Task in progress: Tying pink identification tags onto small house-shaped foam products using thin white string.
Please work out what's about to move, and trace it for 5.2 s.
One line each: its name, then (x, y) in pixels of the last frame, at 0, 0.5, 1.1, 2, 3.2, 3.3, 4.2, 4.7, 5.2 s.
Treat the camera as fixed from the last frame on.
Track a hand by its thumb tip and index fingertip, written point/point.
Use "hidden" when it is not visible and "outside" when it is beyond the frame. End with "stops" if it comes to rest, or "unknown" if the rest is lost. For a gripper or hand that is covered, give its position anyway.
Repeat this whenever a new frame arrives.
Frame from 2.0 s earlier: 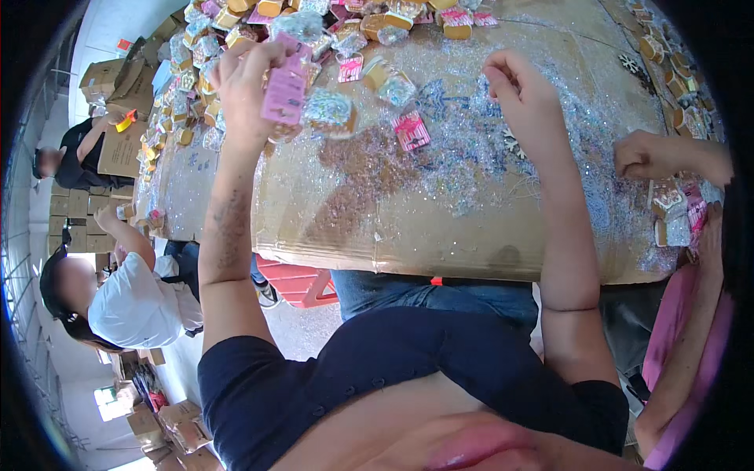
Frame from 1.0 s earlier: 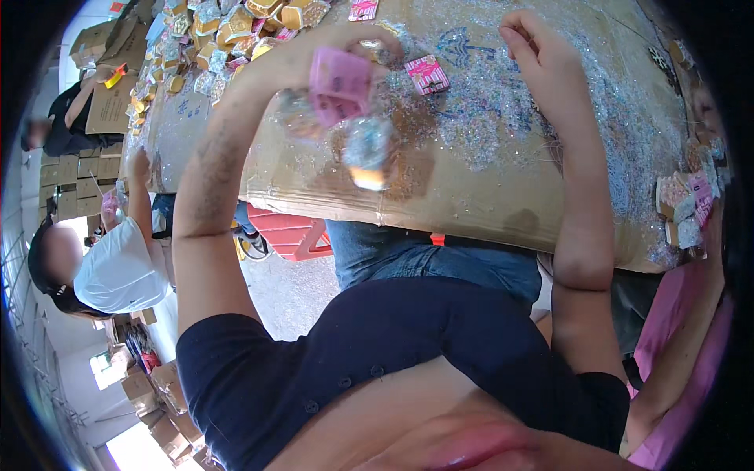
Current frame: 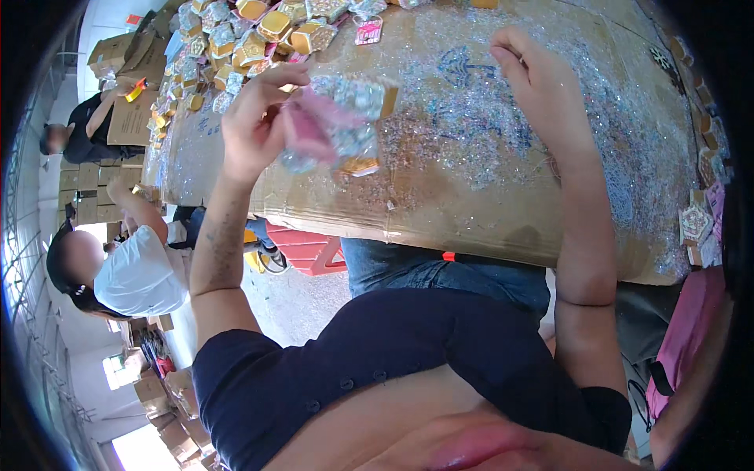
bunch of glittery foam houses with pink tags: (324, 124) (328, 135) (397, 78) (417, 114) (426, 166) (426, 167) (440, 156) (439, 169) (430, 168)
glittery foam house with pink tag: (363, 100) (378, 143) (454, 93) hidden hidden hidden hidden hidden hidden
left hand: (304, 104)/(289, 99) (310, 99)/(323, 79) (374, 42)/(380, 45) (382, 74)/(416, 87) (407, 124)/(413, 120) (410, 125)/(413, 119) (420, 110)/(409, 100) (425, 113)/(422, 99) (380, 85)/(384, 88)
right hand: (498, 52)/(499, 45) (495, 52)/(496, 44) (466, 79)/(461, 72) (436, 116)/(430, 107) (441, 124)/(438, 114) (441, 124)/(437, 114) (442, 112)/(438, 102) (446, 114)/(437, 107) (448, 111)/(429, 109)

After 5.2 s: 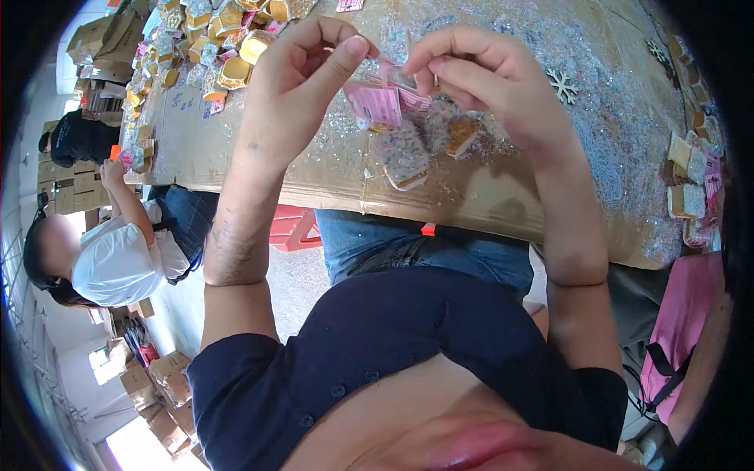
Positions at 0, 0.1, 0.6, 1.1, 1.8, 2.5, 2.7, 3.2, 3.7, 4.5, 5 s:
bunch of glittery foam houses with pink tags: (412, 130) (410, 131) (416, 118) (413, 126) (413, 114) (412, 115) (414, 114) (417, 112) (420, 110) (420, 111) (426, 132)
glittery foam house with pink tag: (256, 47) (256, 47) (256, 47) (256, 47) (282, 80) (282, 79) (283, 78) (283, 77) (297, 46) (311, 21) (387, 73)
thin white string: (401, 65) (403, 66) (412, 50) (478, 40) (472, 62) (475, 63) (476, 63) (476, 61) (478, 58) (472, 61) (466, 66)
left hand: (361, 41)/(365, 45) (365, 43)/(373, 48) (341, 25)/(361, 35) (416, 28)/(412, 15) (279, 73)/(280, 52) (285, 74)/(282, 72) (294, 71)/(282, 71) (305, 32)/(309, 40) (323, 8)/outside outside outside/(346, 11)
right hand: (435, 69)/(414, 67) (448, 66)/(416, 60) (475, 13)/(433, 11) (439, 48)/(418, 47) (451, 36)/(433, 42) (452, 35)/(434, 40) (450, 35)/(432, 40) (450, 34)/(430, 38) (450, 30)/(429, 36) (442, 37)/(423, 42) (433, 45)/(414, 43)

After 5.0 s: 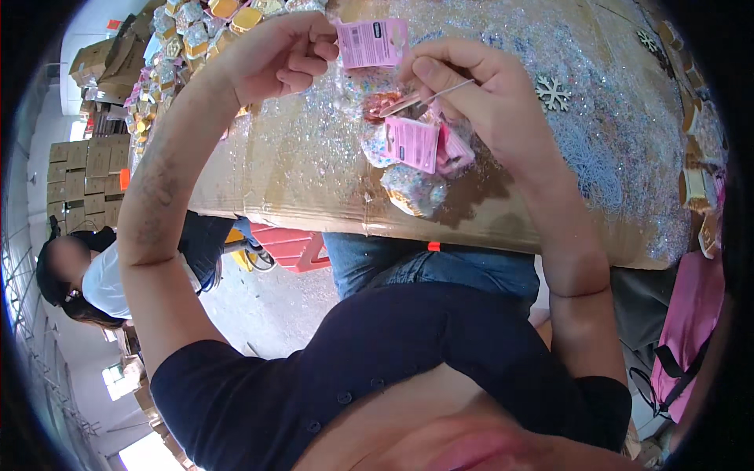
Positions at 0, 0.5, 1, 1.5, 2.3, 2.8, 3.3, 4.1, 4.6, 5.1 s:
bunch of glittery foam houses with pink tags: (415, 159) (409, 161) (412, 163) (373, 141) (347, 122) (361, 119) (358, 110) (378, 105) (361, 100) (384, 89)
thin white string: (450, 89) (432, 113) (433, 107) (402, 64) (365, 22) (375, 30) (356, 1) outside outside outside
left hand: (330, 23)/(332, 39) (337, 76)/(379, 68) (374, 86)/(374, 78) (296, 19)/(300, 17) outside outside outside outside outside outside
right hand: (414, 72)/(397, 71) (401, 99)/(396, 87) (410, 82)/(397, 73) outside (350, 4)/(358, 40) (361, 29)/(354, 54) outside outside/(364, 7) outside outside

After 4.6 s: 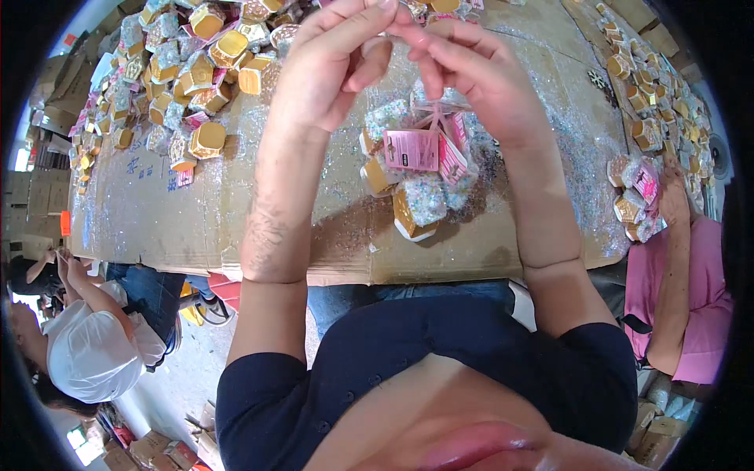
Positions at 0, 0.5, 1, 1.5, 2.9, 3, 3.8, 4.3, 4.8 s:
bunch of glittery foam houses with pink tags: (418, 162) (421, 149) (422, 147) (420, 129) (415, 118) (417, 120) (416, 125) (387, 142) (37, 174)
thin white string: (406, 38) (416, 48) (424, 70) (400, 46) (418, 37) (426, 41) (380, 42) hidden hidden
left hand: (382, 3)/(402, 23) (406, 53)/(400, 44) (414, 67)/(409, 63) (363, 23)/(404, 43) (411, 34)/(422, 32) (418, 44)/(423, 39) outside (266, 154)/(238, 132) (257, 166)/(228, 160)
right hand: (427, 37)/(406, 50) (416, 54)/(411, 40) (421, 44)/(412, 40) (432, 50)/(424, 42) (433, 29)/(430, 26) (435, 31)/(429, 28) (412, 68)/(401, 70) (308, 55)/(310, 72) unknown

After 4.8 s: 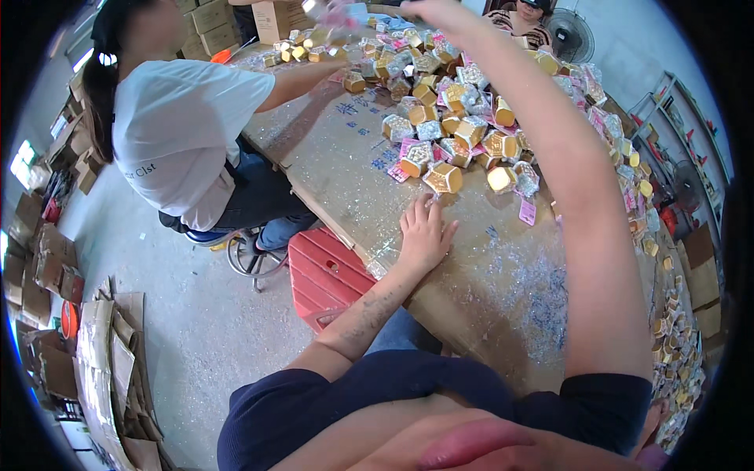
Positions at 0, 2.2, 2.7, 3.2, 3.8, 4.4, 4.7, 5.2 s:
right hand: (400, 5)/outside (650, 377)/(669, 339) (641, 377)/(665, 343) (635, 402)/(664, 377) (558, 382)/(570, 379) (567, 382)/(569, 383) (578, 380)/(580, 379) (592, 357)/(593, 353)

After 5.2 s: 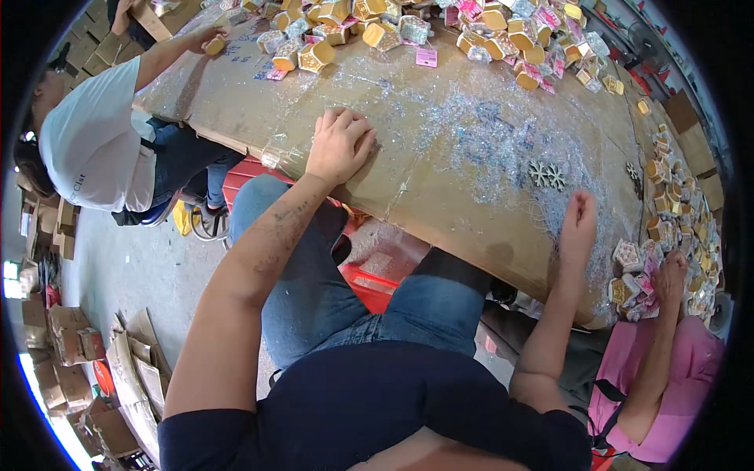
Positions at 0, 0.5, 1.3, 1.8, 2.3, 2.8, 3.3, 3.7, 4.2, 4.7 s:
glittery foam house with pink tag: (316, 55) (316, 55) (328, 64) (392, 113) (379, 140) (377, 163) (370, 162) (400, 133) (409, 138) (411, 134)
left hand: (370, 136)/(367, 129) (371, 140)/(366, 133) (345, 79)/(334, 54) (382, 133)/(381, 96) (390, 132)/(391, 125) (413, 136)/(383, 139) (403, 132)/(397, 129) (409, 91)/(421, 99) (423, 122)/(428, 119) (417, 106)/(416, 109)
right hand: (574, 199)/(575, 196) (603, 140)/(605, 136) (470, 109)/(468, 107) (452, 121)/(454, 121) (456, 124)/(459, 126) (446, 118)/(446, 118) (448, 113)/(449, 113) (446, 108)/(448, 108) (440, 116)/(442, 112) (448, 115)/(436, 111)

